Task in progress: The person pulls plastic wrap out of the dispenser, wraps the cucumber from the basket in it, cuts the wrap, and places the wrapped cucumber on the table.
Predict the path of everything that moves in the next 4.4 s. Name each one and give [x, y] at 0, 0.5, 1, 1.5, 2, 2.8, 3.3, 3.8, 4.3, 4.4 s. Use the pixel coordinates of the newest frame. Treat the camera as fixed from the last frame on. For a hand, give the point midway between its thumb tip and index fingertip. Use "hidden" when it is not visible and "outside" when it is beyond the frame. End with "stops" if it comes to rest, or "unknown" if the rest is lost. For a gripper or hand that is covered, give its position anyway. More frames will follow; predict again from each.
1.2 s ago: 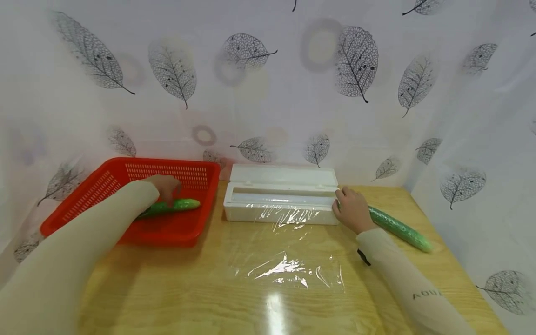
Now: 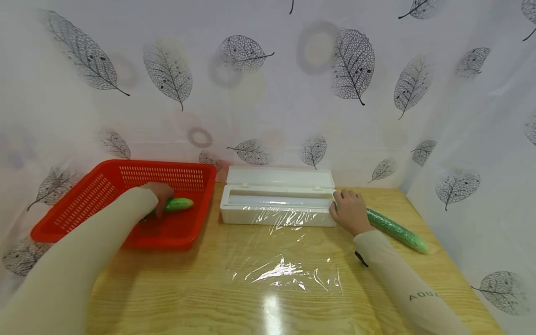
green cucumber: [157, 207] [159, 194] [173, 191] [227, 217] [261, 232] [269, 228] [272, 240] [272, 260] [273, 268] [273, 269]
left hand: [165, 211] [171, 199] [189, 193] [243, 218] [264, 235] [258, 227] [266, 243] [261, 262] [262, 271] [262, 272]
right hand: [335, 199] [335, 199] [335, 197] [311, 202] [285, 232] [307, 229] [304, 242] [303, 261] [304, 270] [305, 271]

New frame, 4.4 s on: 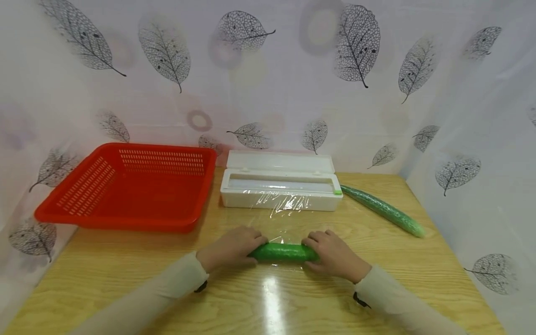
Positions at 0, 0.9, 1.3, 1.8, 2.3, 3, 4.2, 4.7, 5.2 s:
green cucumber: [273, 252] [275, 255] [276, 254] [276, 254] [276, 252] [277, 249] [277, 245] stops
left hand: [262, 255] [266, 258] [267, 257] [268, 258] [270, 256] [269, 257] [270, 246] [269, 243] [269, 241]
right hand: [303, 255] [317, 256] [333, 268] [330, 271] [329, 265] [328, 258] [325, 242] [325, 238] [309, 239]

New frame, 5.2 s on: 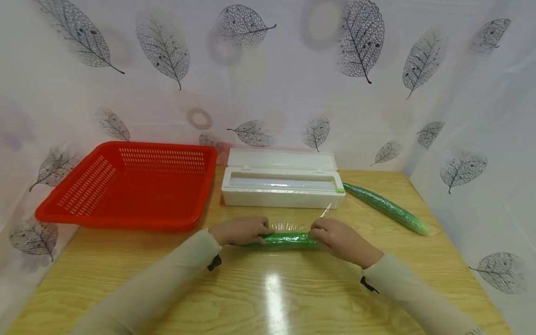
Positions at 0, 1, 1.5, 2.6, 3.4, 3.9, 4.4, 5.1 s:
green cucumber: [280, 240] [278, 239] [277, 240] [277, 239] [279, 235] [279, 231] stops
left hand: [271, 240] [243, 240] [242, 237] [242, 241] [261, 231] [260, 232] [261, 227] [262, 233]
right hand: [311, 238] [300, 243] [300, 244] [300, 241] [297, 236] [296, 232] stops

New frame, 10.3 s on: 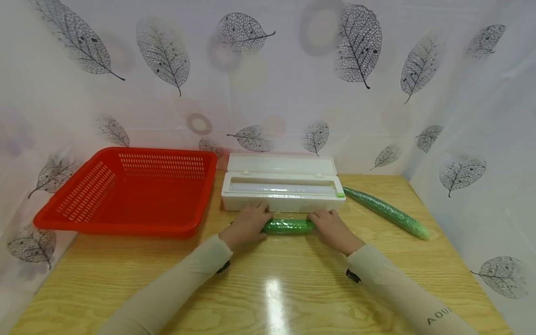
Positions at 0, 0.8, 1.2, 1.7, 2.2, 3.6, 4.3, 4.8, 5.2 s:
left hand: [270, 228] [267, 227] [268, 227] [270, 225] [267, 226] [267, 223] [268, 216] [270, 222] [269, 220]

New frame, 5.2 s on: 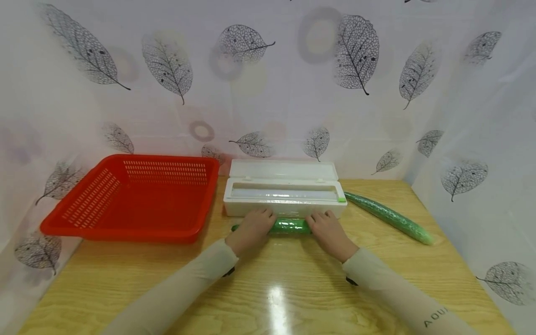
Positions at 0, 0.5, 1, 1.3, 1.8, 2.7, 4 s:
right hand: [311, 225] [310, 225] [310, 226] [309, 225] [308, 224] [309, 226] [345, 204]

